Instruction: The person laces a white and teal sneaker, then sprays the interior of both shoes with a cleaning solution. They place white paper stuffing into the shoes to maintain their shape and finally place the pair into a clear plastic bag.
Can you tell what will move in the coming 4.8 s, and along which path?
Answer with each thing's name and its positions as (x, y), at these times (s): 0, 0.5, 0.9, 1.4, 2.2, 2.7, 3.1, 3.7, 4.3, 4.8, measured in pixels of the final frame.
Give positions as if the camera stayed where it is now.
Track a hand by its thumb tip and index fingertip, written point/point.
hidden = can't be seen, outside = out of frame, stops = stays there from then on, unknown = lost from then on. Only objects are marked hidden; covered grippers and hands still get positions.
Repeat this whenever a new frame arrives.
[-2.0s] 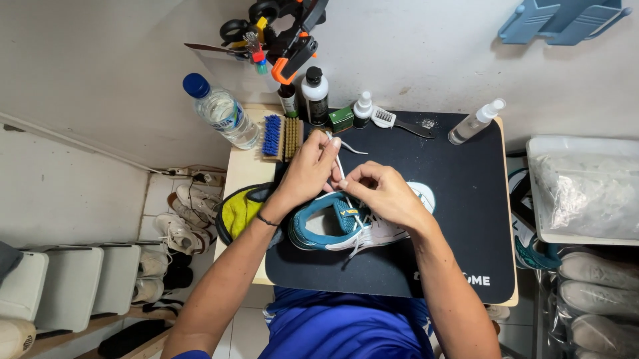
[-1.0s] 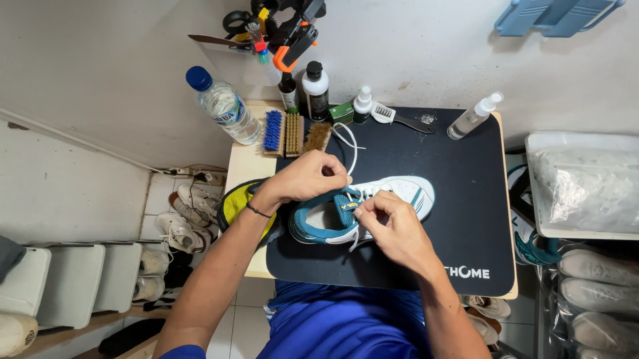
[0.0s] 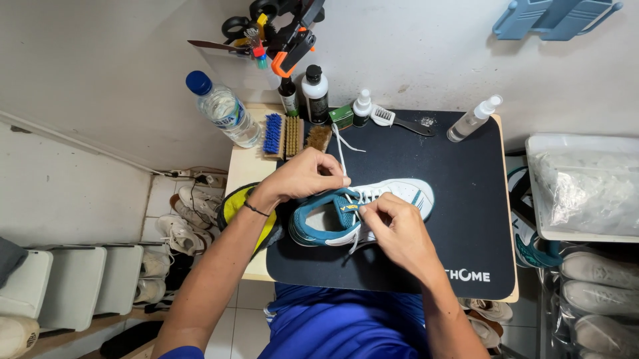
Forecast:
white and teal sneaker: (359, 212) (360, 213) (360, 213) (377, 204) (382, 200) (379, 196) stops
left hand: (346, 183)/(345, 183) (351, 183)/(349, 183) (353, 182)/(349, 180) (353, 189)/(349, 195) (374, 198)/(374, 192) (375, 200)/(372, 189) (352, 222)/(348, 214) (371, 221)/(378, 201) (361, 224)/(356, 223) (366, 221)/(367, 211)
right hand: (364, 209)/(364, 220) (368, 205)/(365, 213) (366, 231)/(365, 221) (399, 200)/(391, 195) (393, 229)/(412, 211) (402, 229)/(387, 223) (379, 213)/(385, 218) (403, 232)/(395, 230) (385, 225)/(373, 215) (398, 225)/(404, 189)

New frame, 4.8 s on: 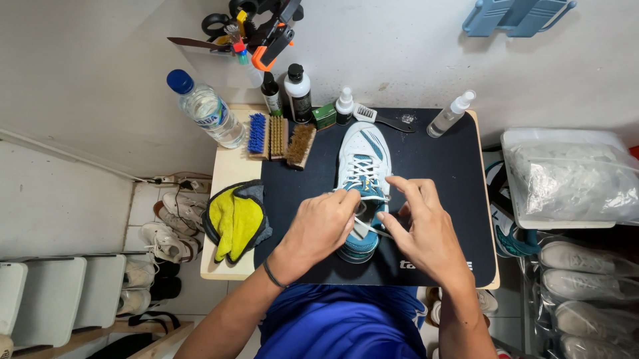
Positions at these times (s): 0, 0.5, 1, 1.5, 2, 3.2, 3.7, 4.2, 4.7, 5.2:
white and teal sneaker: (362, 189) (363, 190) (361, 190) (361, 191) (363, 191) (387, 194) (429, 190) (430, 187) (436, 191) (436, 191)
white and teal sneaker: (509, 219) (509, 219) (509, 219) (509, 219) (509, 219) (509, 219) (509, 219) (509, 219) (517, 223) (519, 232)
left hand: (351, 216)/(353, 206) (349, 205)/(345, 159) (343, 204)/(341, 164) (348, 212)/(344, 177) (356, 201)/(346, 168) (380, 220)/(371, 184) (431, 213)/(420, 180) (450, 218)/(444, 226) (536, 269)/(551, 245) (533, 282)/(520, 267)
right hand: (382, 217)/(387, 182) (374, 212)/(388, 207) (366, 209)/(383, 172) (371, 204)/(386, 170) (372, 212)/(385, 172) (415, 211)/(419, 206) (461, 207)/(462, 193) (470, 214)/(468, 205) (540, 255)/(549, 244) (517, 247)/(529, 247)

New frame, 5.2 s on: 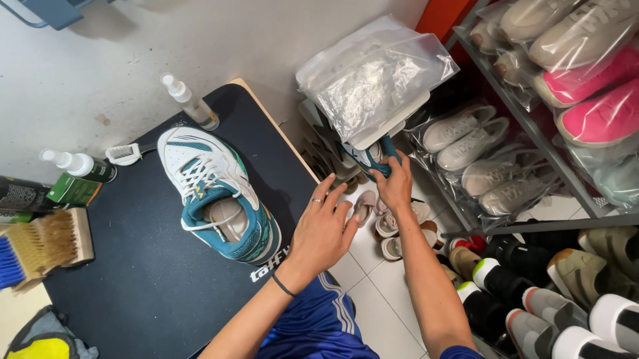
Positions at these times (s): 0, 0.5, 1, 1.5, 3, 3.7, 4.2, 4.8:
white and teal sneaker: (217, 195) (217, 195) (217, 195) (217, 195) (217, 195) (217, 195) (215, 196) (192, 157)
white and teal sneaker: (371, 155) (405, 178) (404, 156) (210, 248) (184, 277) stops
small clear spray bottle: (193, 104) (193, 104) (193, 104) (193, 104) (200, 125) (245, 135) (281, 183) (244, 176)
small clear spray bottle cap: (171, 83) (171, 83) (171, 83) hidden (135, 132) hidden hidden (95, 203)
left hand: (359, 216)/(349, 206) (360, 217)/(352, 205) (399, 228)/(357, 171) outside/(98, 285) (74, 143)/(96, 126) (146, 182)/(142, 173) (148, 159)/(132, 154) (106, 117)/(166, 157)
right hand: (373, 170)/(382, 164) (407, 211)/(421, 210) (385, 232)/(419, 232) outside/(245, 273) (128, 136)/(177, 142) (185, 155)/(206, 151) (231, 225)/(253, 196) (213, 174)/(191, 175)

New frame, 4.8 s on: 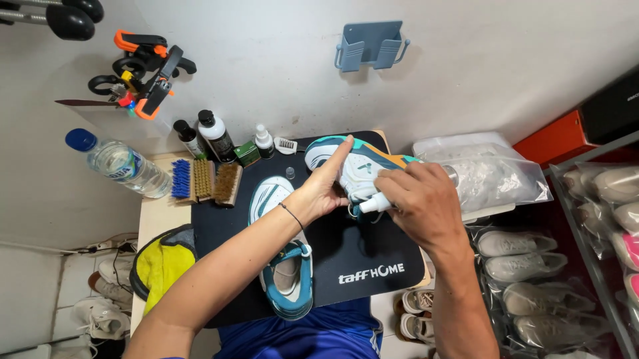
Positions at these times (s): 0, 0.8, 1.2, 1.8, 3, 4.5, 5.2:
white and teal sneaker: (367, 174) (361, 155) (341, 139) (348, 140) (359, 141) (348, 172) (339, 203)
small clear spray bottle: (384, 201) (353, 208) (384, 217) (393, 203) (393, 192) (420, 198) (390, 204)
left hand: (359, 132)/(335, 164) (322, 121)/(345, 144) (297, 113)/(322, 141) (311, 113)/(329, 142) (317, 116)/(344, 145) (348, 132)/(311, 156) (331, 153)/(313, 169)
right hand: (388, 192)/(382, 187) (333, 220)/(350, 198) (372, 200)/(381, 184) (385, 197)/(414, 173) (392, 186)/(391, 164) (385, 198)/(426, 175) (363, 199)/(371, 189)

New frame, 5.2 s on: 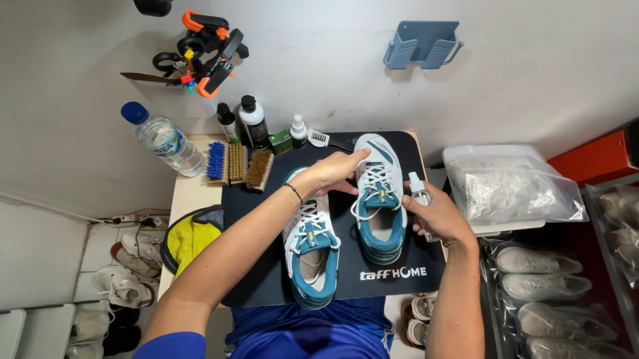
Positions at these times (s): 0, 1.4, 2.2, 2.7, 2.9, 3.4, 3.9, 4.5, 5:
white and teal sneaker: (310, 239) (298, 235) (323, 165) (330, 141) (330, 142) (325, 143) (333, 145) (315, 153) (301, 211)
small clear spray bottle: (422, 205) (343, 240) (393, 217) (371, 198) (370, 193) (364, 187) (358, 196) (354, 218) (381, 199)
left hand: (373, 148)/(349, 163) (307, 198)/(268, 190) (293, 122)/(312, 141) (294, 117)/(326, 135) (292, 119)/(325, 136) (288, 121)/(321, 132) (290, 124)/(334, 125) (293, 113)/(309, 129) (329, 189)/(281, 166)
right hand: (397, 197)/(404, 188) (320, 230)/(324, 206) (382, 210)/(402, 182) (370, 182)/(364, 159) (373, 178)/(367, 155) (356, 186)/(372, 139) (346, 196)/(375, 164) (342, 228)/(348, 173) (381, 196)/(402, 153)

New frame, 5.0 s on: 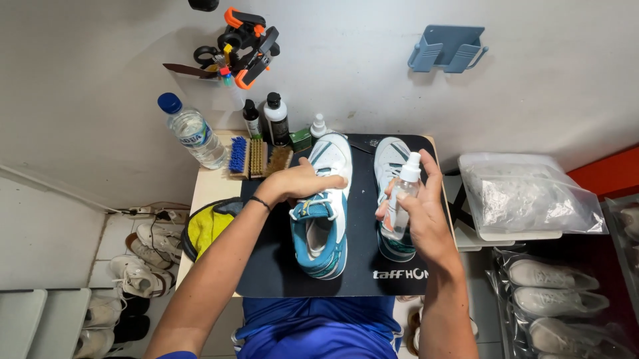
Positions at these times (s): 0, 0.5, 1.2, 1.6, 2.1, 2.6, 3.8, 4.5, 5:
white and teal sneaker: (395, 197) (395, 197) (395, 197) (395, 197) (395, 197) (395, 197) (400, 188) (396, 199) (358, 206)
white and teal sneaker: (321, 205) (317, 211) (318, 212) (318, 212) (318, 212) (318, 212) (317, 206) (314, 210) (309, 213)
small clear spray bottle: (401, 196) (368, 184) (371, 168) (375, 156) (378, 156) (420, 128) (418, 122) stops
small clear spray bottle cap: (337, 163) (337, 163) (351, 141) (360, 126) (374, 139) (440, 102) (430, 106) stops
left hand: (349, 185)/(301, 163) (343, 190)/(293, 178) (343, 167)/(336, 159) (357, 120)/(362, 121) (374, 132)/(365, 108) (360, 130)/(363, 114) (309, 173)/(294, 167) (312, 231)/(281, 194) (291, 230)/(276, 201)
right hand: (402, 193)/(423, 153) (360, 183)/(386, 151) (365, 168)/(392, 137) (366, 164)/(396, 128) (364, 160)/(372, 117) (420, 127)/(452, 87) (406, 151)/(416, 147) (417, 165)/(423, 159) (374, 170)/(377, 162)

